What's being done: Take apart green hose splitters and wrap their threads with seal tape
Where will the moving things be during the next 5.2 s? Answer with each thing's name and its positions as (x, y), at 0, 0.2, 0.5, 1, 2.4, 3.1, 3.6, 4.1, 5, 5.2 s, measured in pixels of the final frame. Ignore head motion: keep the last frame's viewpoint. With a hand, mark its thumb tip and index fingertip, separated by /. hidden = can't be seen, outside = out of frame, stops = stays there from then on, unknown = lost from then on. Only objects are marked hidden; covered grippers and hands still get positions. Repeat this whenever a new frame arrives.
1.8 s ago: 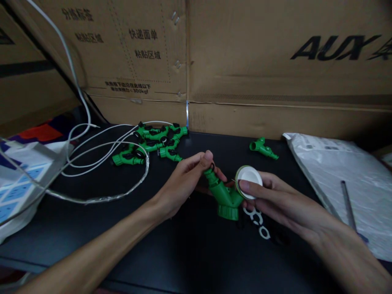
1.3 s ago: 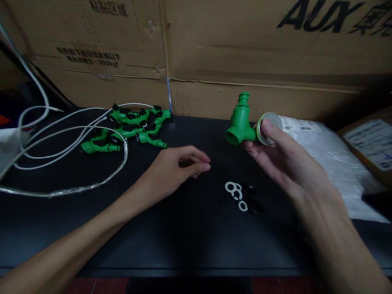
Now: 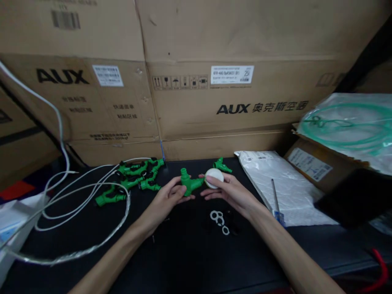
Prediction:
green Y-shaped hose splitter: (190, 184) (196, 189) (205, 184) (225, 169) (221, 163) stops
white seal tape roll: (214, 178) (239, 177) (279, 223) (273, 232) (252, 205) stops
blue-handled screwdriver: (279, 215) (279, 215) (279, 215) (279, 215) (280, 222) (305, 197) (226, 160) (199, 158) (185, 169) (167, 174)
green hose splitter with black valve handles: (149, 186) (149, 186) (149, 186) (149, 186) (157, 191) (189, 251) (192, 245) stops
left hand: (189, 186)/(191, 179) (193, 191)/(194, 179) (204, 190)/(205, 175) (225, 171)/(221, 164) (158, 191)/(161, 185) (190, 268)/(180, 241) (196, 245)/(200, 232) (202, 243)/(202, 229) (202, 244)/(201, 233) (201, 243)/(199, 237)
right hand: (206, 177)/(203, 178) (228, 177)/(230, 183) (261, 226)/(262, 224) (261, 229)/(257, 223) (272, 217)/(281, 215) (306, 209)/(306, 213) (222, 142)/(222, 144) (221, 116)/(203, 158) (200, 155)/(197, 171) (190, 154)/(181, 173)

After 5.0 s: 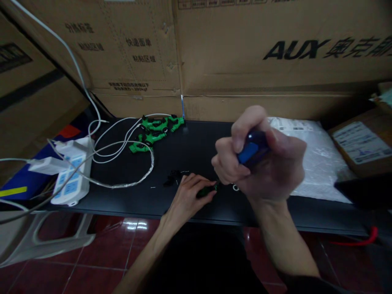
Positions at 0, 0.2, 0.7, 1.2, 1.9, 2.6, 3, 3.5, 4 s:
blue-handled screwdriver: (250, 152) (231, 157) hidden (236, 149) (255, 156) (237, 161) (236, 155) (263, 137) (266, 150)
right hand: (259, 130)/(247, 148) (249, 129)/(229, 148) unknown

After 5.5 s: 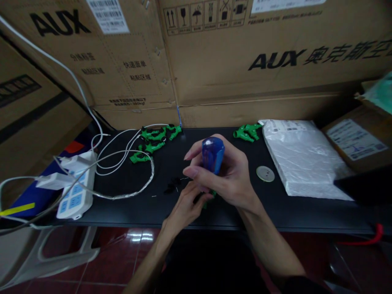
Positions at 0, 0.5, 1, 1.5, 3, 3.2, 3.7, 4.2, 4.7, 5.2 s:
blue-handled screwdriver: (212, 157) (216, 159) (222, 151) (232, 186) (222, 196) stops
green hose splitter with black valve handles: (208, 197) (206, 201) (205, 194) (205, 192) (198, 194) (193, 191) (196, 192) stops
left hand: (210, 192)/(211, 194) (209, 191)/(210, 192) (210, 197)/(211, 191) (207, 193)/(210, 190) (196, 190)/(198, 187) (175, 191)/(177, 187) (198, 200)/(200, 186) (202, 199)/(208, 190) (180, 203)/(183, 194) (165, 209)/(152, 191)
right hand: (183, 174)/(189, 158) (179, 181)/(184, 165) (191, 155)/(193, 158) (211, 186)/(216, 183) (203, 197)/(206, 193) stops

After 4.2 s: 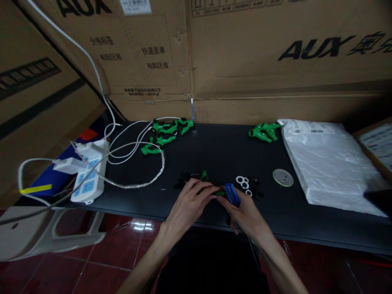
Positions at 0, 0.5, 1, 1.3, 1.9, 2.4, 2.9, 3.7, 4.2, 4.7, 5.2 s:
blue-handled screwdriver: (233, 197) (234, 198) (233, 197) (234, 199) (238, 202) (241, 202) (242, 201) (241, 201) (240, 202) (250, 204) (286, 141)
green hose splitter with black valve handles: (210, 188) (208, 190) (208, 189) (208, 191) (212, 192) (213, 193) (214, 193) (214, 192) (213, 194) (213, 195) (217, 197)
left hand: (214, 197)/(220, 188) (190, 200)/(194, 190) (174, 204)/(162, 184) (189, 193)/(175, 170) (203, 180)/(207, 170) (201, 176)/(206, 174) (178, 158)/(189, 153) (200, 180)/(207, 173) (201, 187)/(207, 179) (193, 182)/(200, 173) (215, 193)/(219, 178)
right hand: (215, 195)/(217, 194) (216, 196)/(217, 192) (216, 196)/(217, 193) (216, 197)/(219, 194) (219, 200)/(222, 195) (221, 200)/(224, 195) (222, 201)/(224, 196) (223, 200)/(224, 195) (221, 201)/(223, 197) (229, 200)/(229, 188) (301, 85)/(258, 153)

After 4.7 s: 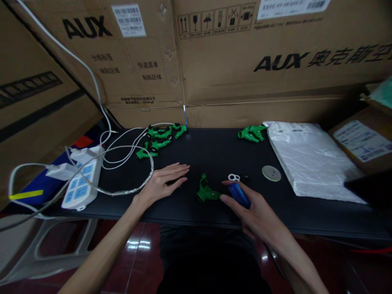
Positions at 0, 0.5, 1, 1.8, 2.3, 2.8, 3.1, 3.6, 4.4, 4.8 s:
blue-handled screwdriver: (241, 197) (248, 124) (206, 121) (197, 134) (197, 129) (186, 135) (189, 138) (198, 127) (197, 128) (199, 126)
green hose splitter with black valve handles: (206, 192) (210, 193) (210, 191) (211, 188) (212, 182) (210, 184) (211, 181) (209, 178) (205, 175) (198, 177)
left hand: (186, 181)/(193, 172) (207, 189)/(211, 175) (211, 188)/(210, 178) (209, 188)/(208, 178) (210, 188)/(211, 183) (209, 187)/(209, 184) (210, 188)/(210, 184) (208, 186)/(209, 183) stops
right hand: (220, 194)/(221, 185) (252, 81)/(230, 136) (199, 84)/(199, 129) (191, 113)/(201, 118) (182, 125)/(198, 121) (171, 112)/(186, 136) (176, 118)/(190, 119) (174, 125)/(193, 122) (184, 115)/(189, 123) (196, 103)/(192, 136)

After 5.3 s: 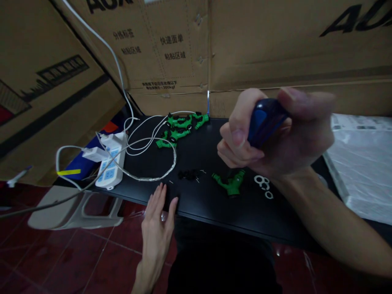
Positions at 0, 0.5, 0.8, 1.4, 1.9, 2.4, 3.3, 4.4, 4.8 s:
blue-handled screwdriver: (265, 124) (267, 128) (271, 128) (261, 124) (250, 121) (242, 118) (237, 120) (251, 116) (250, 116)
green hose splitter with black valve handles: (231, 185) (231, 185) (231, 185) (231, 185) (247, 175) (238, 176) stops
left hand: (177, 201)/(170, 184) (194, 186)/(183, 165) (210, 173)/(198, 153) (204, 171)/(204, 156) (231, 178)/(232, 173) stops
right hand: (254, 82)/(257, 144) (264, 92)/(251, 144) unknown

